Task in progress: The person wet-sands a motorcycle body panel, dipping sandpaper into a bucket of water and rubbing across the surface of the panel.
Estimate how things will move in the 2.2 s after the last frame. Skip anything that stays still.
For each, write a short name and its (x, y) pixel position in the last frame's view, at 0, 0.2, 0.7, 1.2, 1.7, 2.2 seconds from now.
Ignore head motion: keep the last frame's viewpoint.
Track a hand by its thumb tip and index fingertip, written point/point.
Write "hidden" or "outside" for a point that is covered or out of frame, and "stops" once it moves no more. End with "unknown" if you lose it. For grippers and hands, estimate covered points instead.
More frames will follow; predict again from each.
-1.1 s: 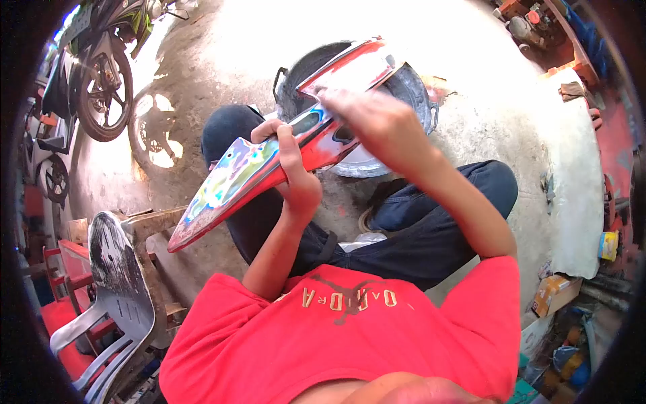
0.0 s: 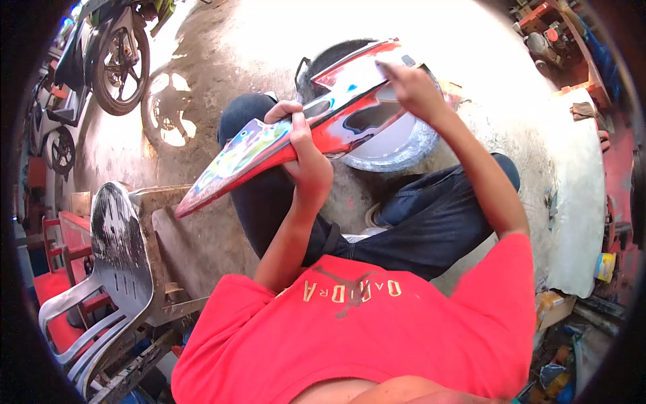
small piece of sandpaper: (384, 69) (332, 96) (371, 67) (373, 72) (332, 100) (363, 70)
left hand: (295, 115)/(296, 106) (294, 115)/(299, 105) (318, 117)/(290, 99) (295, 113)/(297, 110) (311, 116)/(288, 103) (309, 128)/(307, 113)
right hand: (383, 84)/(371, 66) (360, 104)/(340, 84) (374, 80)/(362, 64) (376, 92)/(364, 73) (361, 106)/(342, 88) (374, 83)/(363, 68)

